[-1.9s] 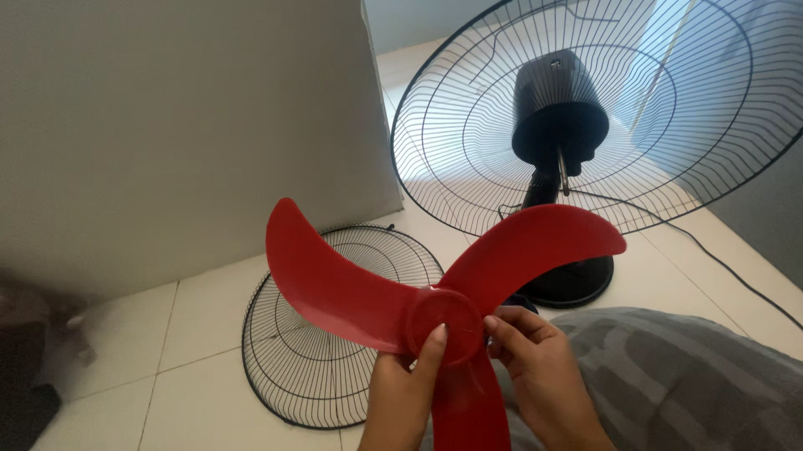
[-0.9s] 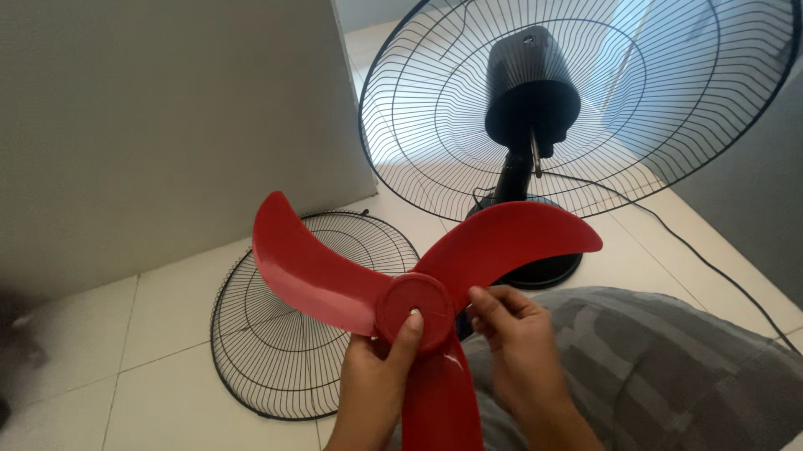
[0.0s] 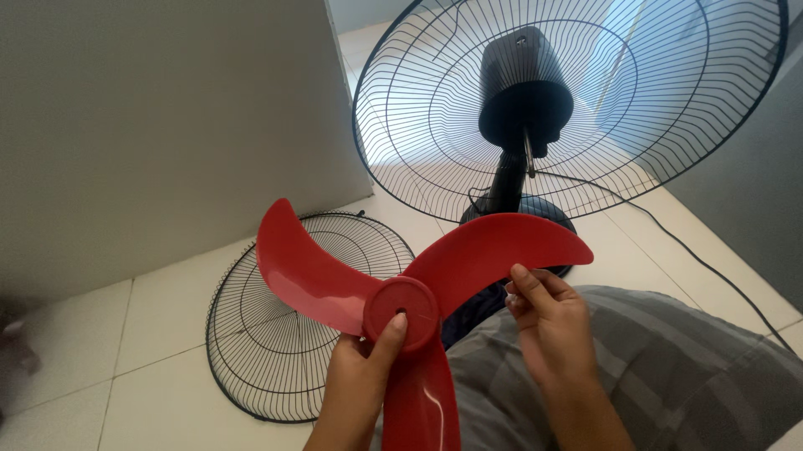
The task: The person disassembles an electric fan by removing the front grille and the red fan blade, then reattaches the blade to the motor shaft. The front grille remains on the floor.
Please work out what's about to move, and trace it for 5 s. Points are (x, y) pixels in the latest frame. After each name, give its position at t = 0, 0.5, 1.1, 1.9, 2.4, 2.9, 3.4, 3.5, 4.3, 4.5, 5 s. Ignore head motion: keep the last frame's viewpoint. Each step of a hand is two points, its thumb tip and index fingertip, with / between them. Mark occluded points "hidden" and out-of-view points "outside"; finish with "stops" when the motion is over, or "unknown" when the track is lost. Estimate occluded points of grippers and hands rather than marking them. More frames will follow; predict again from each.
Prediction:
red three-blade fan propeller: (401, 313) (398, 311) (390, 311) (385, 316) (368, 314) (364, 313) (369, 314) stops
left hand: (398, 316)/(399, 314) (399, 311)/(399, 315) (386, 315)/(390, 314) (386, 315)/(386, 323) (366, 308)/(367, 322) (359, 307)/(365, 328) (365, 308)/(371, 327) (366, 308)/(372, 323) (368, 311)/(374, 323) (368, 309)/(374, 325) (365, 311)/(377, 331)
right hand: (522, 269)/(521, 271) (545, 261)/(544, 265) (560, 261)/(560, 264) (581, 265)/(577, 268) (586, 267)/(569, 270) (586, 264)/(571, 266) (575, 270)/(572, 264) (580, 268)/(573, 264) (579, 270)/(571, 269) (585, 270)/(572, 268) (589, 270)/(579, 268)

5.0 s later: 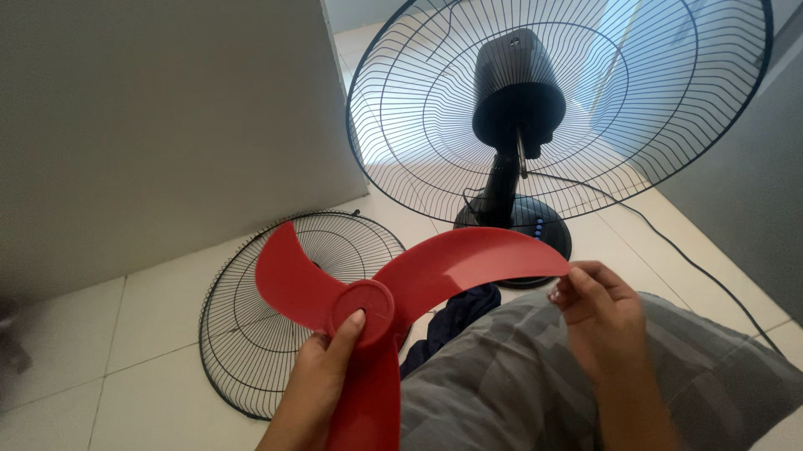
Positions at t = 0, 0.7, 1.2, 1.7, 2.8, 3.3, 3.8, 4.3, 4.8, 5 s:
red three-blade fan propeller: (363, 312) (368, 314) (361, 316) (368, 315) (362, 317) (360, 310) (373, 310) (349, 261) (297, 252) (320, 247)
left hand: (357, 308)/(368, 329) (360, 311)/(374, 334) (351, 309)/(364, 339) (363, 311)/(374, 328) (355, 313)/(370, 337) (354, 306)/(366, 324) (357, 302)/(366, 312) (327, 292)/(322, 294) (344, 295)/(370, 318) (360, 309)/(377, 339)
right hand: (578, 271)/(568, 269) (569, 272)/(571, 254) (580, 271)/(570, 258) (586, 266)/(576, 263) (583, 280)/(574, 255) (586, 265)/(585, 276) (547, 257)/(530, 263) (507, 288)/(490, 284) (422, 369)/(416, 340) (444, 335)/(410, 341)

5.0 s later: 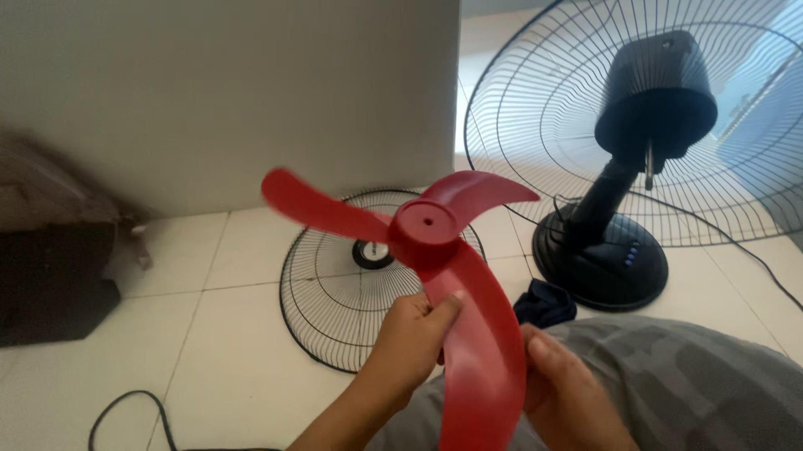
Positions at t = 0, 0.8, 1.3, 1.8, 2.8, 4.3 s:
red three-blade fan propeller: (425, 227) (496, 249) (493, 249) (493, 248) (434, 215) (452, 215)
left hand: (457, 294)/(468, 327) (502, 340)/(500, 369) (500, 339)/(493, 373) (500, 339)/(495, 369) (462, 299)/(463, 335) (485, 311)/(482, 346)
right hand: (537, 340)/(497, 339) (540, 294)/(531, 319) (536, 289)/(524, 279) (540, 294)/(527, 279) (529, 321)/(514, 307) (537, 314)/(530, 313)

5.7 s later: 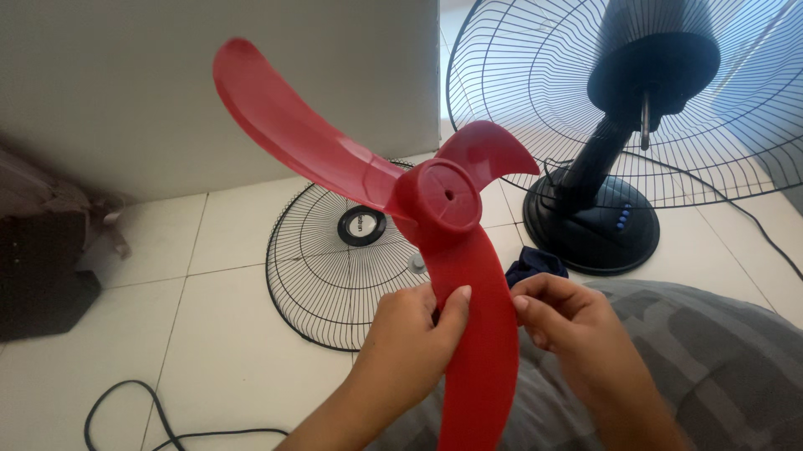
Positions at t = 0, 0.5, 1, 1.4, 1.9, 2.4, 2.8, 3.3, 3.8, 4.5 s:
red three-blade fan propeller: (445, 198) (456, 206) (452, 204) (452, 205) (445, 205) (424, 203) (428, 179) (481, 126) (458, 121) (468, 118)
left hand: (467, 291)/(467, 322) (469, 299)/(445, 333) (465, 291)/(446, 328) (466, 290)/(447, 330) (464, 287)/(457, 320) (462, 284)/(475, 303) (483, 235)/(496, 256) (530, 165)/(550, 189) (508, 164)/(526, 184) (513, 167)/(528, 195)
right hand: (519, 297)/(504, 301) (509, 309)/(504, 310) (511, 297)/(501, 300) (504, 296)/(497, 300) (511, 293)/(498, 296) (511, 281)/(493, 278) (557, 234)/(536, 232) (635, 177)/(609, 179) (594, 179)/(579, 176) (605, 176)/(572, 181)

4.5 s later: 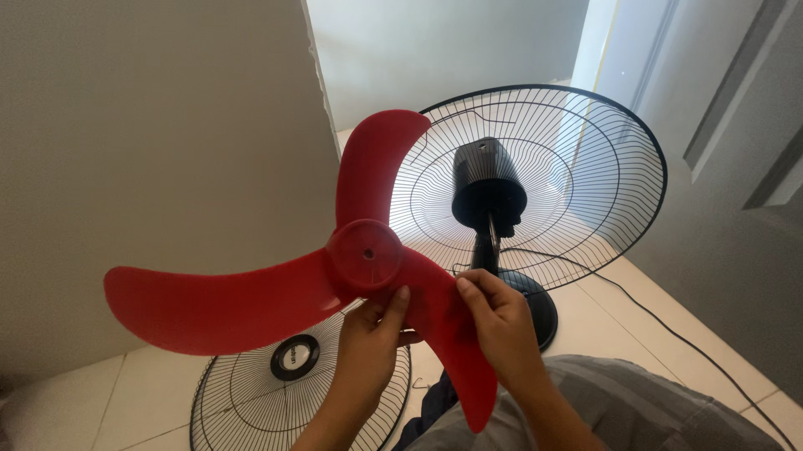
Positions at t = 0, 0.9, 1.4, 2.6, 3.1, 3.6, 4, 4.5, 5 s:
red three-blade fan propeller: (366, 254) (372, 254) (361, 266) (360, 290) (345, 283) (341, 297) (315, 293) (271, 300) (267, 307)
left hand: (401, 286)/(421, 302) (407, 292)/(419, 306) (425, 304)/(426, 312) (410, 316)/(418, 323) (397, 303)/(409, 316) (401, 306)/(408, 313) (379, 292)/(385, 299) (343, 284)/(354, 292) (325, 285)/(341, 288)
right hand: (465, 280)/(449, 286) (458, 289)/(445, 298) (453, 305)/(442, 305) (446, 312)/(434, 326) (443, 320)/(429, 332) (451, 317)/(435, 333) (448, 320)/(429, 334) (449, 331)/(434, 329) (452, 321)/(432, 326)

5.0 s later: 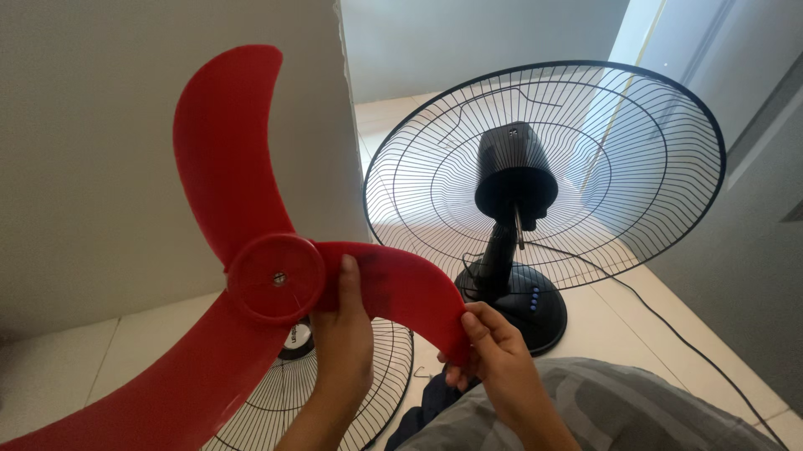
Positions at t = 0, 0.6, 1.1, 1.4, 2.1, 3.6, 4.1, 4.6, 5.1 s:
red three-blade fan propeller: (277, 279) (271, 276) (266, 284) (285, 302) (307, 293) (309, 283) (278, 270) (389, 282) (458, 291)
left hand: (341, 262)/(356, 267) (324, 262)/(349, 261) (333, 257)/(351, 263) (390, 267)/(389, 269) (405, 273)/(410, 280) (380, 255)/(403, 262) (351, 247)/(385, 266) (444, 309)/(444, 325) (459, 335)/(454, 316)
right hand: (471, 311)/(448, 314) (465, 317)/(446, 307) (469, 318)/(456, 300) (492, 304)/(475, 293) (516, 298)/(484, 303) (498, 315)/(484, 302) (499, 319)/(486, 312) (482, 315)/(464, 311) (484, 325)/(470, 316)

